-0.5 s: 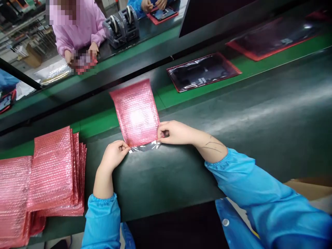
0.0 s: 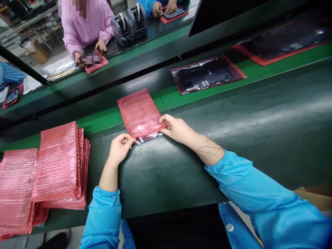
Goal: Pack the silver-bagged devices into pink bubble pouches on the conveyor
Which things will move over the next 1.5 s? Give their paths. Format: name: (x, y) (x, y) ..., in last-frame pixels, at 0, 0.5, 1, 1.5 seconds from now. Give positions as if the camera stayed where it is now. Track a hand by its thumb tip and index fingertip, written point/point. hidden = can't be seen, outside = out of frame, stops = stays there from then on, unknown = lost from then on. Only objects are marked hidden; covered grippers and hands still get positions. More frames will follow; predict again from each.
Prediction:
pink bubble pouch: (140, 115) (142, 118) (106, 131) (49, 160)
silver-bagged device: (147, 138) (153, 134) hidden hidden
left hand: (134, 139)/(132, 141) (130, 135)/(125, 136) (86, 154)/(78, 143) (64, 167)/(57, 159)
right hand: (159, 131)/(161, 125) (159, 127)/(166, 123) (155, 144)/(153, 134) (154, 144)/(153, 136)

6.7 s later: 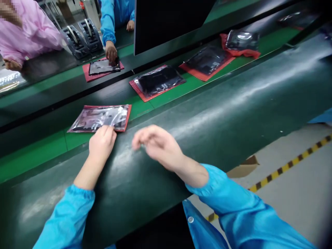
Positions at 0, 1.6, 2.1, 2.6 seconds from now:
silver-bagged device: (100, 119) (128, 129) (125, 138) (125, 147)
pink bubble pouch: (104, 119) hidden (49, 153) (59, 166)
right hand: (145, 153)/(143, 146) (143, 126)/(139, 114) (149, 129)/(146, 120) (146, 133)/(145, 126)

